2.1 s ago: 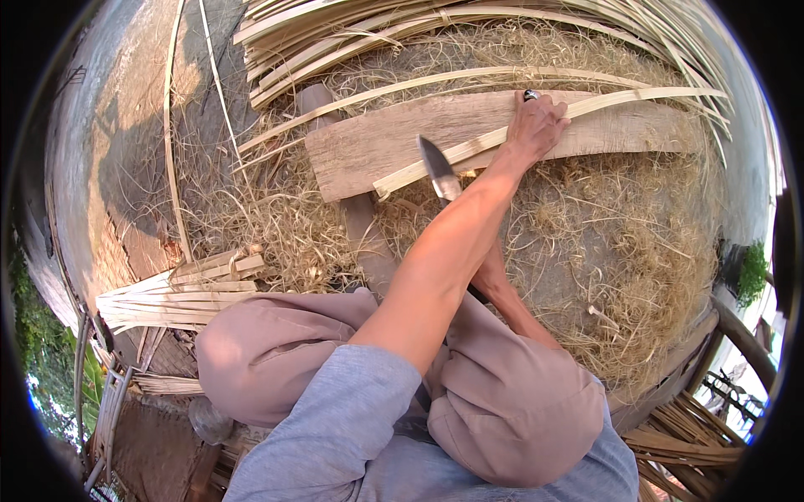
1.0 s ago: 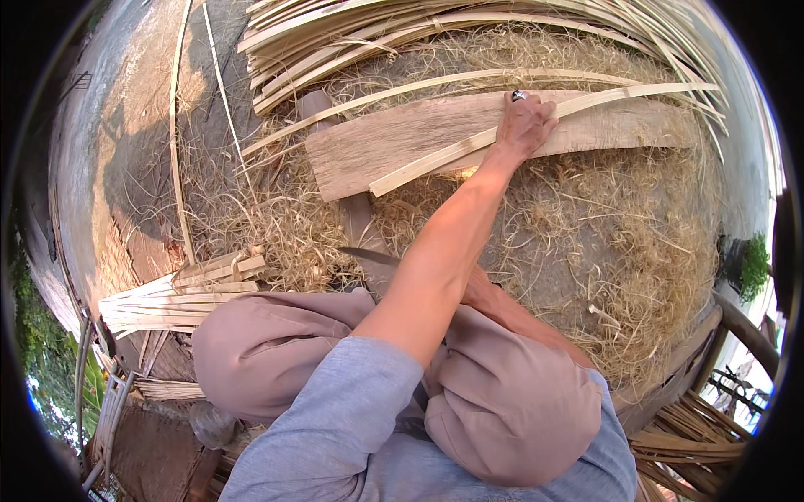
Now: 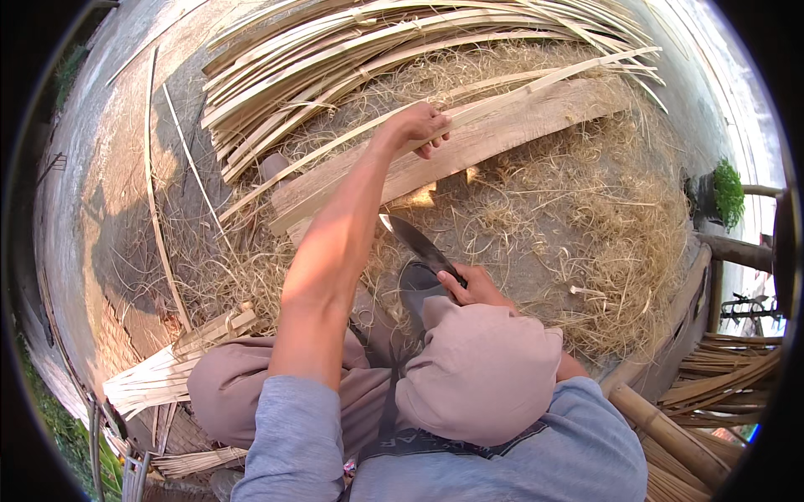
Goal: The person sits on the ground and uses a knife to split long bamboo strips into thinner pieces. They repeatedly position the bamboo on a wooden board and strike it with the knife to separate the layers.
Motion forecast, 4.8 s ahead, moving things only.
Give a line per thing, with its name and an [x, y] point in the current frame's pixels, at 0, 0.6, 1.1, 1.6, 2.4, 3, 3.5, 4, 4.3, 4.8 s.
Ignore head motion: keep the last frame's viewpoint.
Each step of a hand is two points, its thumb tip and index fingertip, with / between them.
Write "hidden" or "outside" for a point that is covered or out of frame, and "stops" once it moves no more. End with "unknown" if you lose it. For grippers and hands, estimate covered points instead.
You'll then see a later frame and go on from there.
black-handled knife: [430, 254] [513, 190] [485, 159] [462, 167] [541, 127] [490, 150] [569, 139] [546, 140] [373, 246] [545, 139]
long bamboo strip: [433, 128] [353, 203] [364, 220] [372, 210] [370, 217] [377, 215] [373, 217] [372, 215] [378, 214] [384, 211]
left hand: [446, 116]/[440, 135] [202, 356]/[200, 343] [290, 286]/[287, 276] [319, 258]/[310, 280] [305, 282]/[302, 278] [325, 267]/[324, 258] [301, 287]/[296, 282] [318, 275]/[301, 289] [330, 263]/[316, 268] [327, 257]/[313, 263]
right hand: [439, 275]/[445, 285] [501, 203]/[515, 189] [477, 180]/[496, 190] [449, 202]/[468, 213] [539, 136]/[543, 161] [489, 177]/[505, 193] [549, 144]/[552, 169] [520, 148]/[529, 175] [406, 257]/[426, 253] [528, 155]/[537, 180]

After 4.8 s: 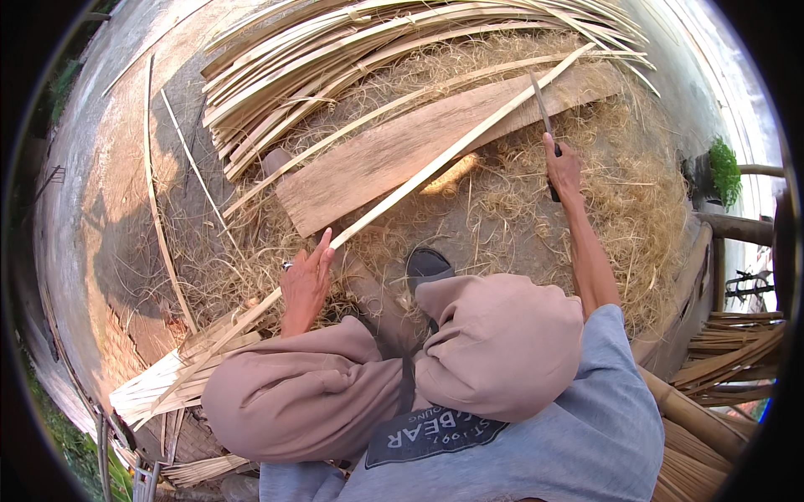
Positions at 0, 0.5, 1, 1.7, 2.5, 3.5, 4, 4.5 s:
black-handled knife: [546, 127] [528, 134] [500, 127] [405, 208] [483, 138] [501, 132] [497, 131] [493, 134]
long bamboo strip: [393, 198] [395, 197] [379, 206] [381, 200] [379, 216] [374, 209] [376, 200] [370, 211]
left hand: [338, 244]/[323, 251] [345, 244]/[331, 252] [322, 274]/[311, 286] [333, 262]/[320, 271] [334, 280]/[321, 258] [365, 228]/[361, 219] [401, 202]/[394, 197] [276, 253]/[268, 248]
right hand: [531, 142]/[540, 166] [516, 149]/[529, 170] [507, 152]/[521, 171] [429, 229]/[452, 225] [482, 154]/[494, 177] [499, 141]/[509, 167] [496, 141]/[504, 167] [495, 142]/[503, 168]

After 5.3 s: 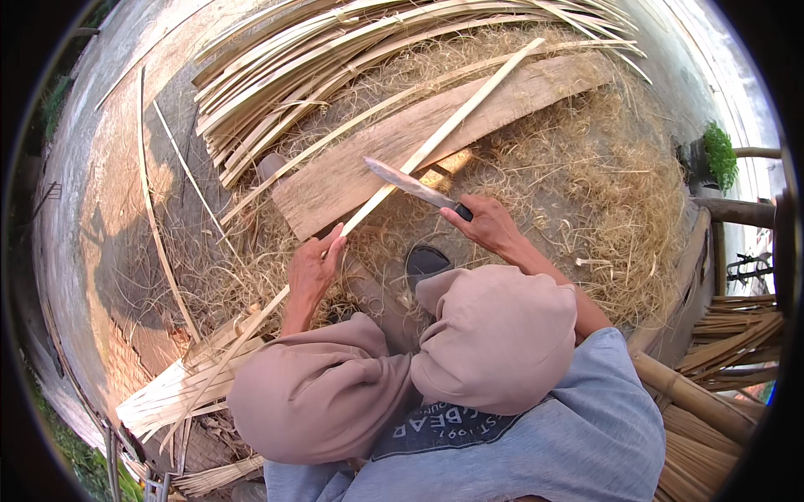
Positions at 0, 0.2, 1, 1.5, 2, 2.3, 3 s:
black-handled knife: [421, 191] [493, 122] [500, 124] [527, 126] [421, 166] [429, 181] [467, 160]
long bamboo strip: [362, 215] [343, 233] [335, 253] [326, 262] [337, 247] [344, 242] [337, 251]
left hand: [342, 245]/[337, 229] [308, 284]/[301, 262] [311, 276]/[304, 304] [300, 290]/[293, 316] [323, 263]/[316, 276] [338, 255]/[327, 268] [324, 265]/[317, 280]
right hand: [456, 195]/[479, 205] [495, 137]/[511, 161] [496, 150]/[512, 167] [513, 148]/[527, 167] [441, 187]/[461, 200] [452, 200]/[473, 201] [497, 162]/[515, 170]

